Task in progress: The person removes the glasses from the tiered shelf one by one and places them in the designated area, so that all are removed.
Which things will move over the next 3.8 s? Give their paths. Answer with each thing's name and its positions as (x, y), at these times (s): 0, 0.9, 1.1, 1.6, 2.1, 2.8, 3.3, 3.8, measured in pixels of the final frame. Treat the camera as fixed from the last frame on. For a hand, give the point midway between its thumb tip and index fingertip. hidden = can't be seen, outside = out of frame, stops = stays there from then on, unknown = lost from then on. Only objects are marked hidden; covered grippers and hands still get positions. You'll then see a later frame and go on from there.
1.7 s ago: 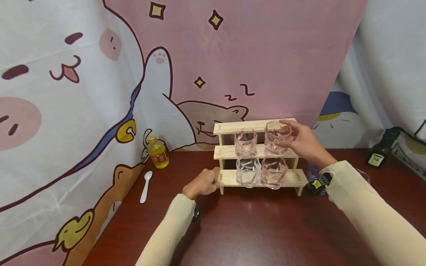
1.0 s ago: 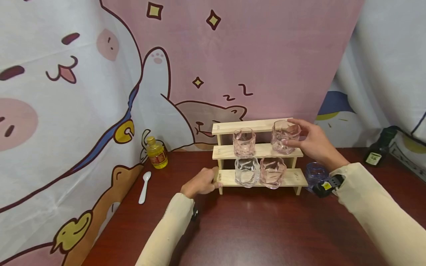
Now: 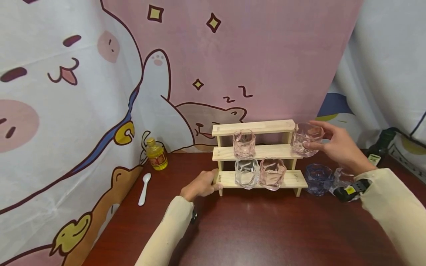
pink faceted glass: (306, 140) (321, 141) (323, 141) (325, 145) (320, 147) (316, 151) (315, 154) (313, 157)
right hand: (311, 131) (327, 133) (328, 134) (332, 138) (330, 142) (326, 147) (325, 151) (323, 152)

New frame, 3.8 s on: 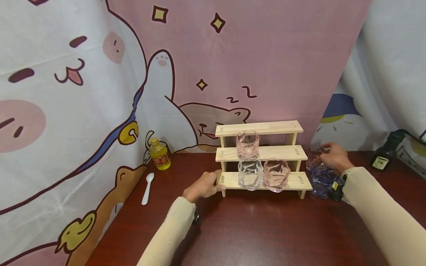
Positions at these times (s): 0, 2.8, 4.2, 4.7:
right hand: (328, 154) (332, 136) (253, 138) (249, 138)

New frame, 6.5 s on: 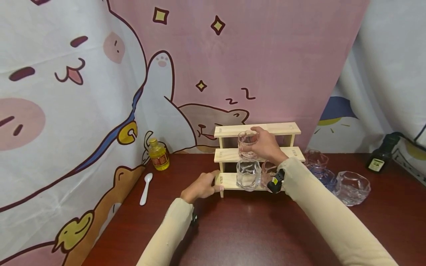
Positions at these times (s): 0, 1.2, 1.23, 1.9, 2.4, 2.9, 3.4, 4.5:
pink faceted glass: (248, 145) (266, 141) (267, 141) (281, 140) (293, 140) (305, 141) (323, 141) (343, 149)
right hand: (251, 138) (267, 132) (268, 132) (282, 132) (294, 131) (307, 131) (326, 132) (352, 140)

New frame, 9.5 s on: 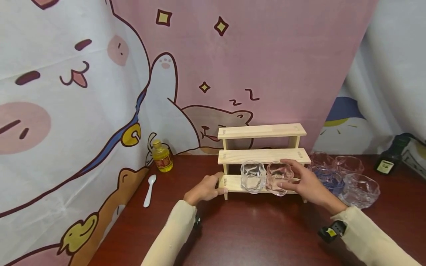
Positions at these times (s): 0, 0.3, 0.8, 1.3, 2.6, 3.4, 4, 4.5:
pink faceted glass: (280, 178) (280, 179) (281, 180) (286, 180) (307, 175) (329, 156) (329, 141) (323, 137)
right hand: (284, 171) (284, 170) (285, 172) (290, 173) (312, 166) (334, 148) (335, 134) (332, 129)

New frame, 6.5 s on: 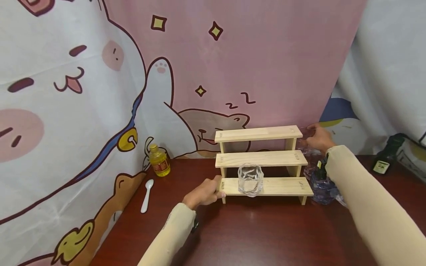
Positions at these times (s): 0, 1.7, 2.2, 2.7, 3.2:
pink faceted glass: (309, 141) hidden hidden (310, 153) (310, 153)

